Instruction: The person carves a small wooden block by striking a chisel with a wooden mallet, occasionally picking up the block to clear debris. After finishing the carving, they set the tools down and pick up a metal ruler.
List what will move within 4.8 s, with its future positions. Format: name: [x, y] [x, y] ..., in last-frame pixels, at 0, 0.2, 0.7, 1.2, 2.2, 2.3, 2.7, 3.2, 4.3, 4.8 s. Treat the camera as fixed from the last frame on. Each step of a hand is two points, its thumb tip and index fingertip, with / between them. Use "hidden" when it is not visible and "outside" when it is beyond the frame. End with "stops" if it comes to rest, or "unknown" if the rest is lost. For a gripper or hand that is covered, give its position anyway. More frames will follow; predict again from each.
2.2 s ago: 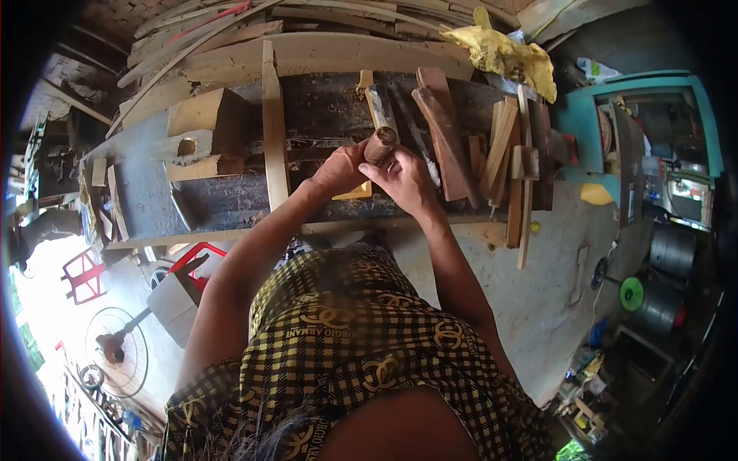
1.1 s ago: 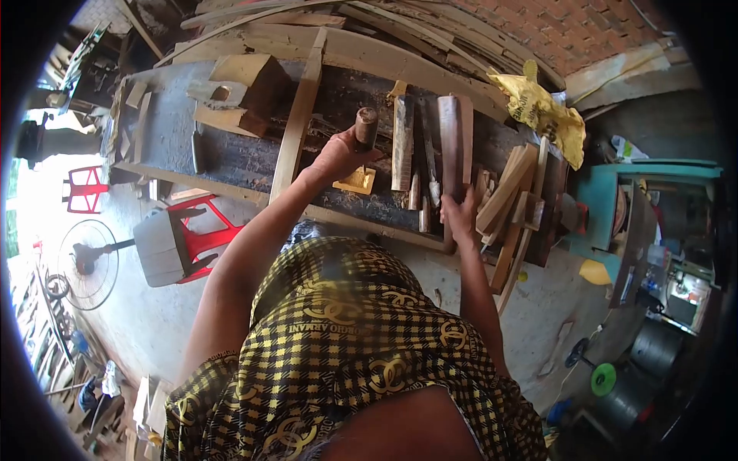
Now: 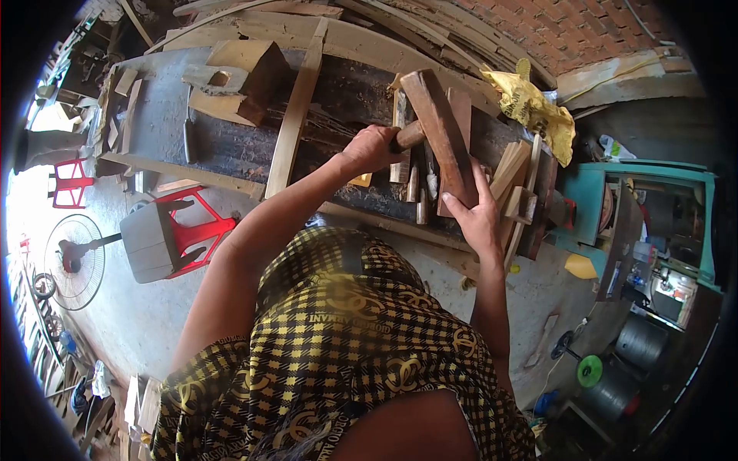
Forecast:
wooden-handled chisel: [399, 143] [399, 144] [401, 142] [399, 144] [396, 145] [396, 146] [392, 151] [392, 175] [428, 185] [408, 207]
dark wooden bar mallet: [444, 141] [482, 129] [463, 127] [481, 128] [482, 138] [472, 150] [459, 158] [452, 157] stops
small hollowed yellow wooden block: [361, 179] [361, 179] [361, 179] [361, 179] [361, 179] [361, 179] [361, 179] [357, 174] [351, 164] [354, 165]
left hand: [402, 160]/[400, 136] [405, 159]/[399, 139] [405, 158]/[399, 138] [405, 159]/[397, 142] [399, 162]/[397, 137] [399, 163]/[398, 140] [398, 168]/[399, 142] [370, 188]/[378, 145] [339, 155]/[357, 173] [349, 186]/[339, 154]
right hand: [450, 190]/[474, 150] [471, 186]/[503, 150] [458, 187]/[489, 148] [469, 184]/[499, 150] [465, 179]/[480, 164] [456, 176]/[476, 167] [451, 175]/[469, 168] [419, 176]/[428, 155] [445, 209]/[436, 202] [422, 233]/[430, 215]

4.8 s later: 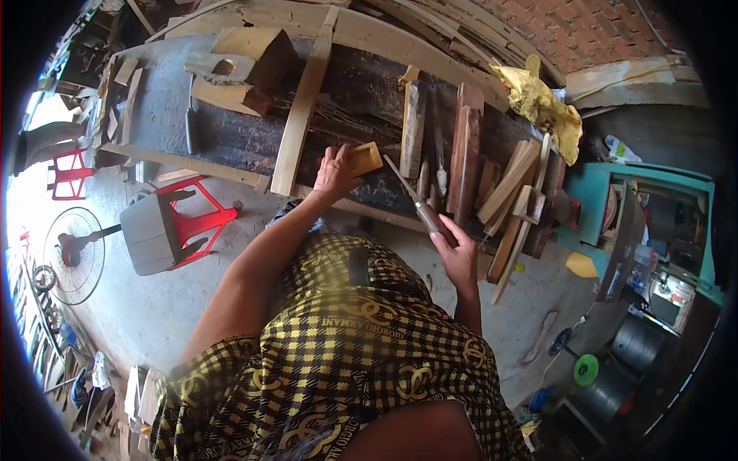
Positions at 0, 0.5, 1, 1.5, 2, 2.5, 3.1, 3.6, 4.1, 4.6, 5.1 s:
wooden-handled chisel: [420, 205] [397, 194] [394, 202] [402, 183] [377, 114] [377, 103] [385, 106] [380, 104] [379, 107] [381, 114] [370, 108]
dark wooden bar mallet: [466, 161] [466, 161] [466, 161] [466, 161] [466, 161] [466, 161] [472, 148] [461, 142] [452, 150] [441, 151] [408, 155]
left hand: [358, 180]/[348, 148] [350, 179]/[346, 148] [353, 181]/[345, 149] [359, 190]/[342, 158] [387, 131]/[379, 115] [393, 116]/[379, 104] [403, 118]/[385, 105] [397, 114]/[380, 101] [394, 118]/[383, 101] [397, 126]/[384, 111] [386, 118]/[370, 105]
right hand: [434, 233]/[442, 214] [407, 219]/[416, 197] [404, 222]/[406, 211] [419, 208]/[433, 186] [453, 163]/[467, 147] [450, 201]/[476, 186] [461, 186]/[472, 184] [451, 189]/[461, 184] [441, 199]/[452, 195] [435, 202]/[447, 194] [417, 196]/[431, 177]

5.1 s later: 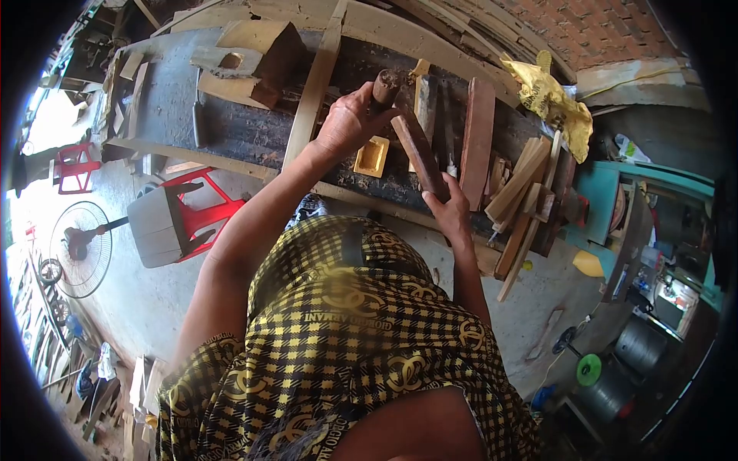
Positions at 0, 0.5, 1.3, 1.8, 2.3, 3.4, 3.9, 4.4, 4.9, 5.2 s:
dark wooden bar mallet: [420, 152] [428, 156] [428, 158] [428, 162] [427, 162] [397, 102] [379, 106] [369, 107] [382, 101] [437, 62]
right hand: [427, 192]/[441, 173] [431, 199]/[445, 180] [431, 205]/[447, 187] [431, 208]/[446, 191] [430, 209]/[444, 192] [444, 162]/[465, 112] [440, 149]/[457, 99] [434, 155]/[444, 102] [434, 148]/[451, 90] [457, 122]/[485, 64]

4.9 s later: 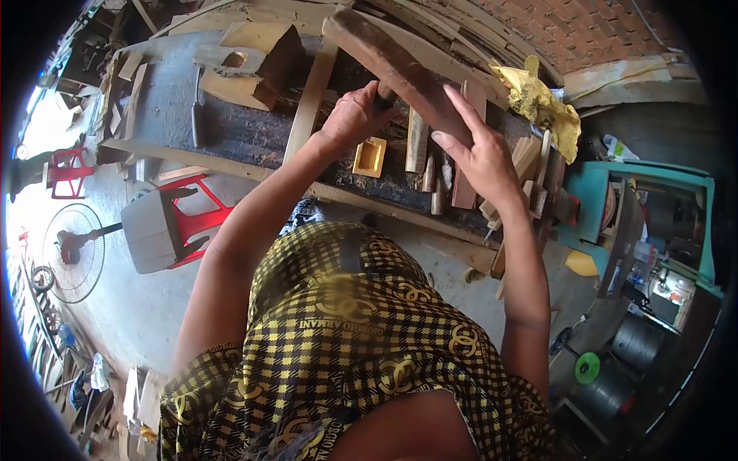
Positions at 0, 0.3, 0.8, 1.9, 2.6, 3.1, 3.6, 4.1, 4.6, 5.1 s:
dark wooden bar mallet: [404, 76] [450, 46] [432, 50] [405, 65] [430, 48] [442, 62] [453, 63] [433, 56] [429, 56] [444, 52]
right hand: [437, 135]/[452, 83] [460, 107]/[483, 58] [454, 117]/[473, 66] [444, 122]/[453, 73] [458, 113]/[472, 57] [467, 126]/[481, 79] [468, 126]/[485, 73] [454, 117]/[472, 55] [453, 116]/[470, 63] [441, 112]/[465, 49]

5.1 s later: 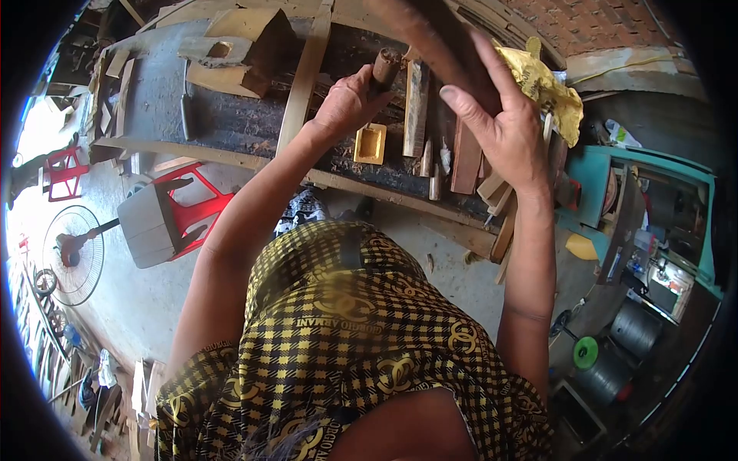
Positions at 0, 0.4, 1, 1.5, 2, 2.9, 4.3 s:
wooden-handled chisel: [381, 83] [380, 83] [380, 87] [375, 88] [364, 91] [334, 179] [261, 113]
dark wooden bar mallet: [442, 41] [426, 31] [433, 27] [492, 92] [475, 138] [472, 143] [472, 143]
left hand: [392, 95]/[377, 81] [392, 97]/[378, 83] [393, 100]/[377, 87] [386, 104]/[374, 91] [374, 111]/[363, 93] [344, 187]/[355, 172] [270, 120]/[270, 103]
right hand: [439, 104]/[466, 34] [448, 100]/[471, 31] [457, 96]/[482, 32] [488, 138]/[506, 126] [463, 163]/[483, 162] [370, 171]/[380, 124] [356, 153]/[379, 125]

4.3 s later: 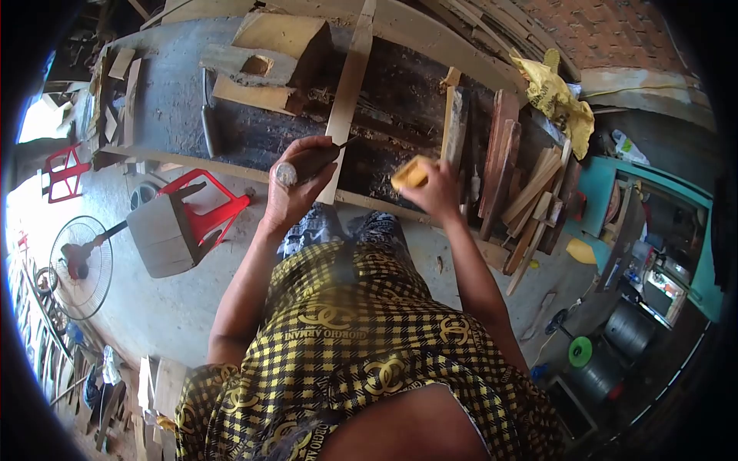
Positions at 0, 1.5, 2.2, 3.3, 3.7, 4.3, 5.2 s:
wooden-handled chisel: [322, 157] [374, 178] [399, 171] [404, 159] [411, 162] [412, 160] [400, 161]
dark wooden bar mallet: [500, 176] [500, 176] [500, 176] [497, 140] [494, 125] [465, 141] [422, 162]
left hand: [333, 167]/[330, 145] [390, 184]/[377, 164] [413, 177]/[406, 161] [417, 173]/[410, 148] [422, 174]/[415, 152] [422, 173]/[412, 154] [411, 167]/[405, 145]
right hand: [401, 187]/[423, 158] [417, 192]/[408, 152] [504, 194]/[517, 178] [496, 175]/[503, 156] [514, 196]/[538, 131] [500, 201]/[528, 145] [465, 198]/[461, 152]

